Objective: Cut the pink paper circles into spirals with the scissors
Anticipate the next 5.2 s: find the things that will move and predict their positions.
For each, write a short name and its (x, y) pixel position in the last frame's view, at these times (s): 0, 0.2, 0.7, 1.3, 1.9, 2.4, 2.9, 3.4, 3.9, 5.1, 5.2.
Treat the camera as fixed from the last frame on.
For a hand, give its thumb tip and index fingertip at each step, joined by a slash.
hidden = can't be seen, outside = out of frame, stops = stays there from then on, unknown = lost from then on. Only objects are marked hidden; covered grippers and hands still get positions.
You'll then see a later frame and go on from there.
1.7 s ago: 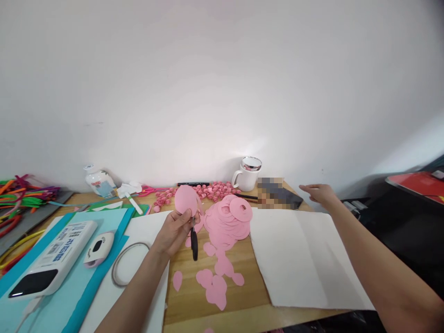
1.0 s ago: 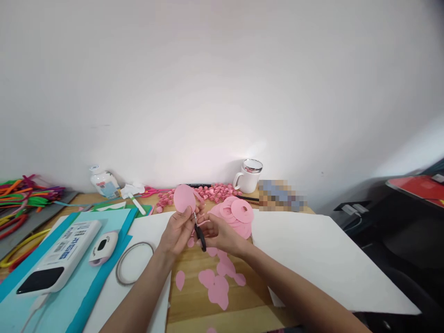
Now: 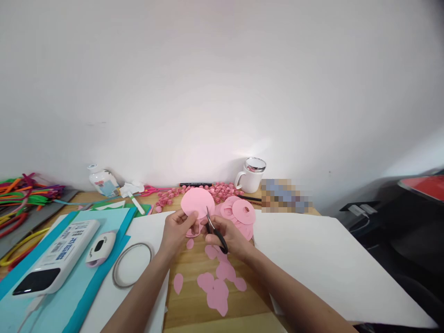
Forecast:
pink paper circle: (198, 203) (197, 203) (199, 206) (195, 212) (195, 208) stops
left hand: (200, 212)/(197, 222) (201, 213)/(198, 223) (203, 215)/(200, 224) (204, 220)/(195, 235) (203, 217)/(198, 233) (203, 215)/(199, 234) (205, 218)/(200, 237) (205, 218)/(196, 240) (203, 215)/(195, 236) (204, 219)/(192, 235) (204, 218)/(191, 234)
right hand: (205, 241)/(202, 228) (208, 231)/(206, 225) (209, 229)/(209, 226) (205, 236)/(209, 233) (203, 238)/(204, 230) (202, 240)/(204, 233) unknown

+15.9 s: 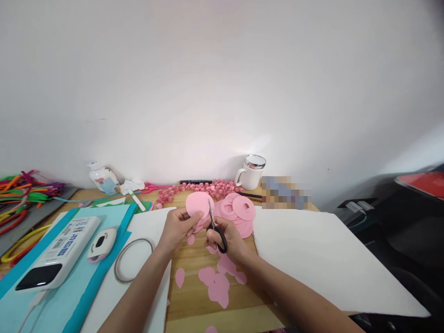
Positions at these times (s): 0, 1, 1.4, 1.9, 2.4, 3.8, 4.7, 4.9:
right hand: (204, 233)/(206, 232) (203, 235)/(207, 221) (203, 233)/(206, 221) (201, 236)/(205, 223) (203, 236)/(206, 221) (205, 240)/(208, 224) (209, 235)/(210, 231) (208, 236)/(210, 233)

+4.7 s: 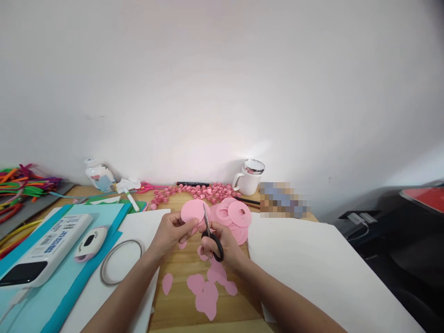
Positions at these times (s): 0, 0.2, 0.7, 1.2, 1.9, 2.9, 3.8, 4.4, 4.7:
left hand: (200, 220)/(191, 232) (197, 215)/(190, 227) (201, 221)/(194, 230) (197, 220)/(189, 229) (196, 212)/(192, 228) (200, 216)/(193, 235) (200, 218)/(191, 234) (194, 214)/(186, 231) (191, 210)/(185, 227)

